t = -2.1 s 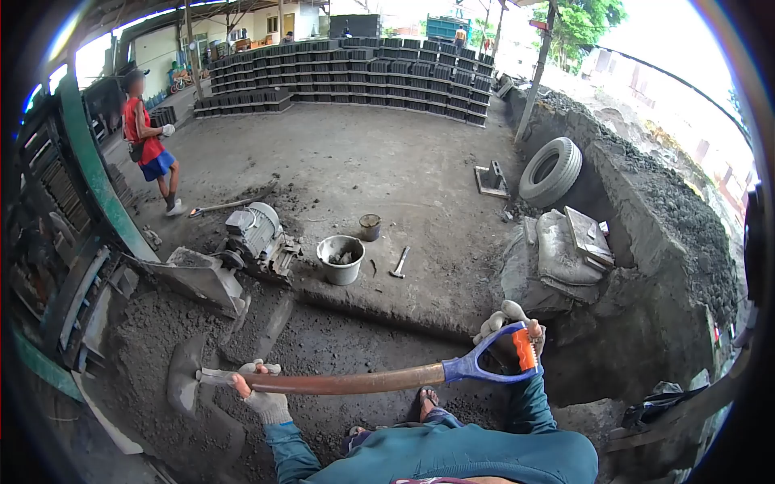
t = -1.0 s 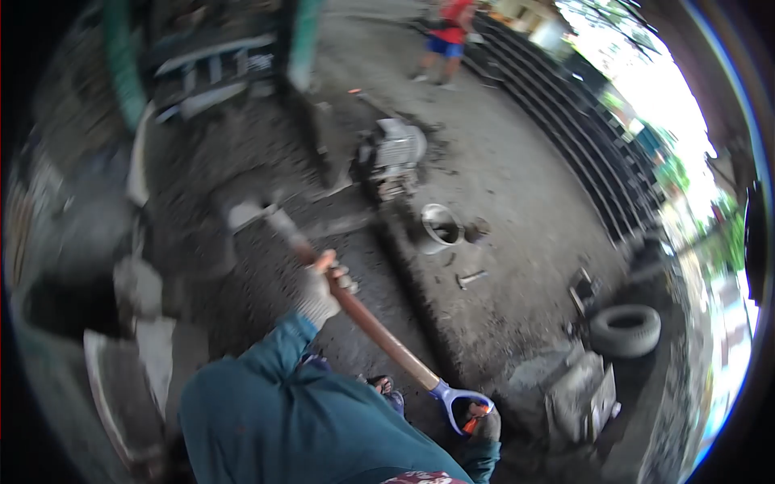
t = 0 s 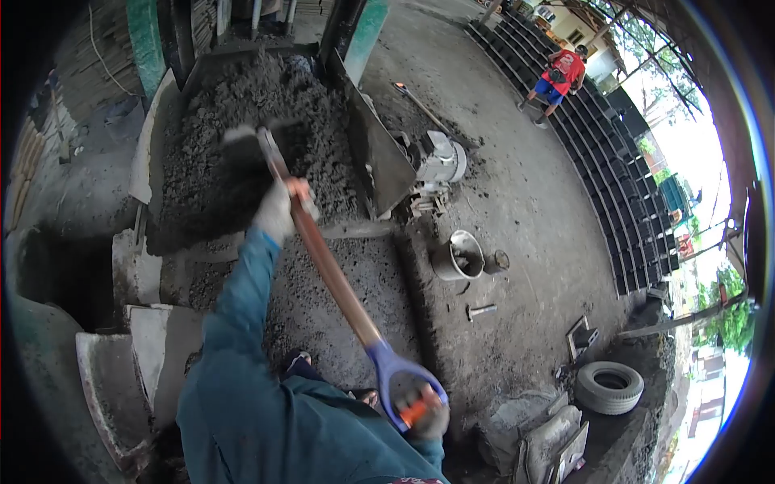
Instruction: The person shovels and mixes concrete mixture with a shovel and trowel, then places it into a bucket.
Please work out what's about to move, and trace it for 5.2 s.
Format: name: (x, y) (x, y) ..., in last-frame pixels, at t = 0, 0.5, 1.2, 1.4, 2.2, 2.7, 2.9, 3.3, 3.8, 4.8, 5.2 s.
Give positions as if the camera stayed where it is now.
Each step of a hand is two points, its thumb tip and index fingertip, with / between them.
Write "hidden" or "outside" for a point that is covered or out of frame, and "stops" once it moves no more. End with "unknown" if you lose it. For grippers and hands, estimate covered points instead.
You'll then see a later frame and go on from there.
wooden shovel with blue and orange D-grip: (317, 248) (391, 301) (350, 250) (428, 306) (326, 305) (341, 209) (333, 268) (386, 415) (421, 462) outside (369, 472)
left hand: (302, 183)/(298, 193) (432, 322)/(423, 329) (324, 150)/(322, 156) (366, 176)/(368, 195) (220, 197)/(265, 194) (298, 148)/(299, 161) (346, 281)/(357, 283) (334, 434)/(340, 433) outside/(419, 479) outside (468, 478)/(469, 472)
right hand: (426, 391)/(421, 395) (497, 448)/(495, 444) (436, 390)/(428, 381) (551, 447)/(553, 426) unknown

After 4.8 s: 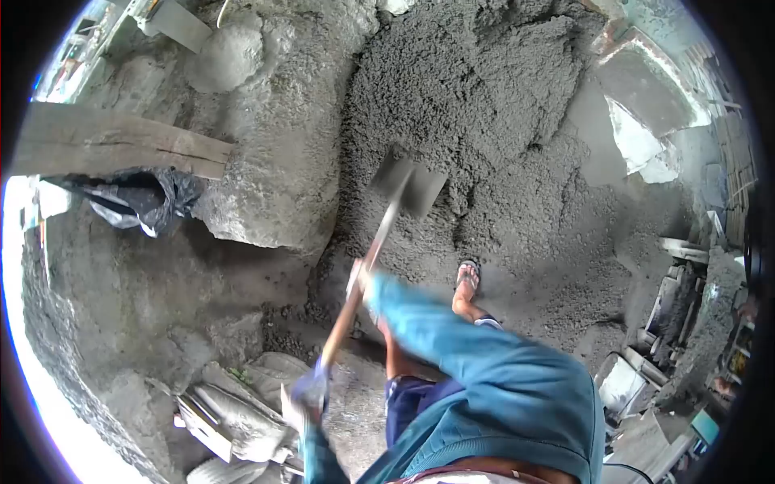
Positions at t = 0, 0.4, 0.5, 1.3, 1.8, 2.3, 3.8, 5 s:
wooden shovel with blue and orange D-grip: (363, 276) (432, 271) (493, 288) (473, 282) (400, 258) (517, 300) (371, 306) (677, 415)
left hand: (281, 388)/(296, 384) (319, 373)/(328, 379) (343, 352)/(352, 368) (312, 355)/(329, 358) (302, 351)/(308, 356) (357, 340)/(364, 359) (290, 386)/(302, 385) (587, 453)/(596, 442)
right hand: (355, 279)/(356, 285) (424, 257)/(426, 262) (494, 270)/(495, 275) (471, 271)/(468, 277) (390, 247)/(390, 249) (516, 281)/(519, 283) (361, 302)/(361, 307) (690, 383)/(686, 382)

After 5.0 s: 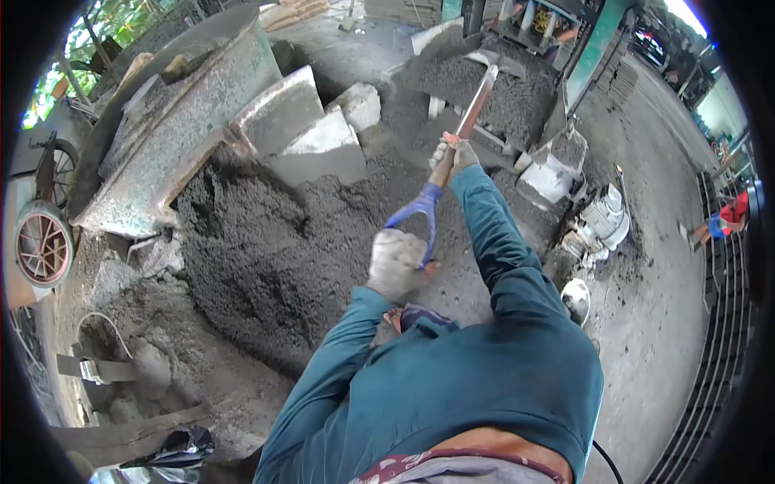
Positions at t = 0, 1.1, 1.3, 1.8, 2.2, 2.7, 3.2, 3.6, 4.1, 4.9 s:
wooden shovel with blue and orange D-grip: (452, 155) (371, 73) (347, 58) (344, 49) (370, 64) (390, 73) (384, 67) (371, 66) (380, 65) (381, 56)
left hand: (435, 267)/(417, 261) (375, 225)/(371, 224) (346, 181)/(343, 177) (318, 66)/(312, 65) (331, 59)/(340, 62) (354, 59)/(357, 62) (348, 61)/(353, 63) (331, 48)/(332, 53) (345, 49)/(347, 52) (348, 35)/(348, 40)
right hand: (445, 136)/(446, 141) (365, 115)/(367, 111) (335, 71)/(335, 71) (349, 43)/(349, 44) (378, 71)/(379, 72) (400, 82)/(401, 88) (390, 70)/(394, 76) (376, 73)/(378, 78) (390, 72)/(389, 77) (389, 63)/(389, 71)

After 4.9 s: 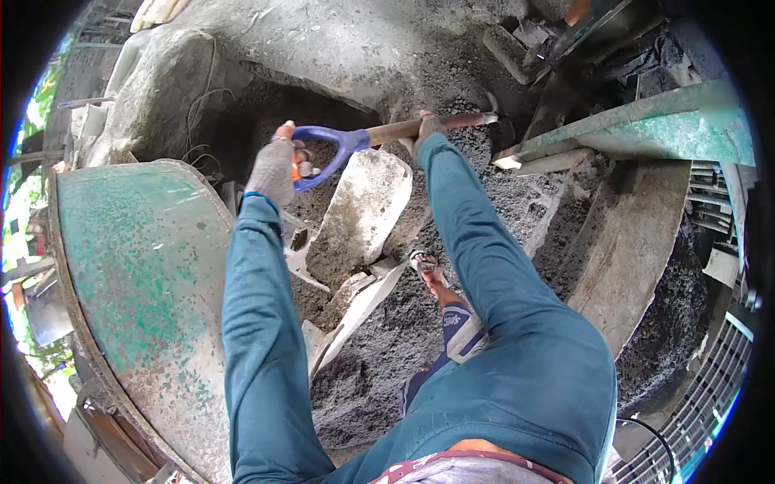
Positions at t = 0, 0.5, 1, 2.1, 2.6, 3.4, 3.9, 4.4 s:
wooden shovel with blue and orange D-grip: (403, 129) (391, 163) (436, 250) (466, 275) (511, 376) (541, 358) (523, 379) (504, 349)
left hand: (288, 123)/(297, 143) (273, 218)/(292, 232) (378, 357)/(388, 365) (405, 411)/(410, 411) (395, 438)/(399, 439) (398, 437)/(402, 438) (403, 448)/(408, 446) (383, 459)/(387, 458)
right hand: (419, 112)/(422, 123) (400, 141)/(406, 144) (424, 273)/(429, 269) (463, 294)/(470, 284) (511, 392)/(517, 369) (538, 370)/(546, 355) (521, 395)/(529, 383) (506, 361)/(509, 354)

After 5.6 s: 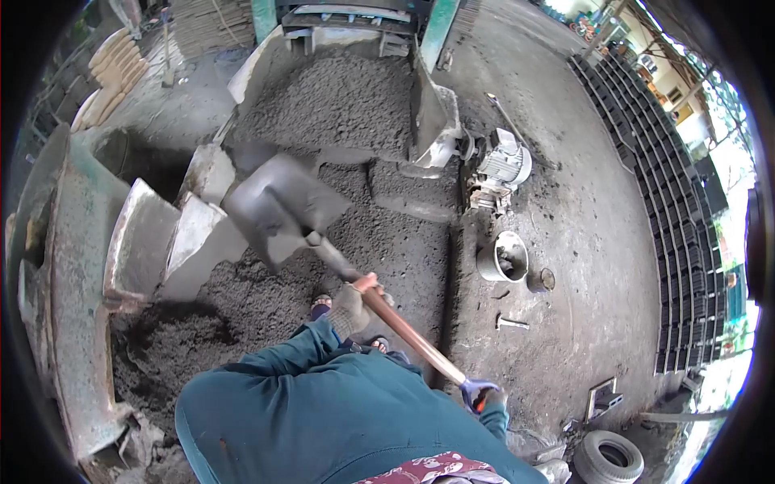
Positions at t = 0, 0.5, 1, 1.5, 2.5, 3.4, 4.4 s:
wooden shovel with blue and orange D-grip: (369, 296) (370, 261) (372, 270) (374, 283) (368, 282) (349, 140) (372, 122)
left hand: (372, 274)/(372, 284) (364, 207)/(363, 219) (360, 200)/(362, 211) (363, 201)/(363, 221) (359, 199)/(359, 219) (353, 88)/(348, 96) (380, 82)/(376, 88)
right hand: (482, 388)/(480, 387) (450, 419)/(455, 417) (450, 425)/(449, 425) (446, 424)/(445, 424) (437, 431)/(436, 429) (388, 256)/(385, 258) (400, 237)/(400, 240)

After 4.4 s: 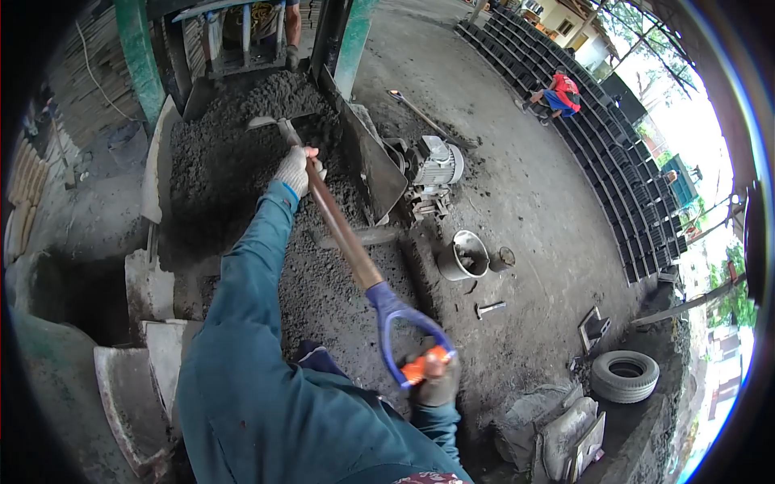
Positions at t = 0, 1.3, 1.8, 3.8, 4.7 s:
wooden shovel with blue and orange D-grip: (335, 220) (320, 206) (354, 346) (433, 480) (401, 478)
left hand: (313, 149)/(310, 158) (252, 146)/(268, 154) (326, 344)/(335, 344) (506, 480)/(507, 475) outside
right hand: (433, 355)/(428, 351) (490, 278)/(508, 275) (473, 306)/(470, 303) (419, 477)/(422, 476) (325, 437)/(319, 435)

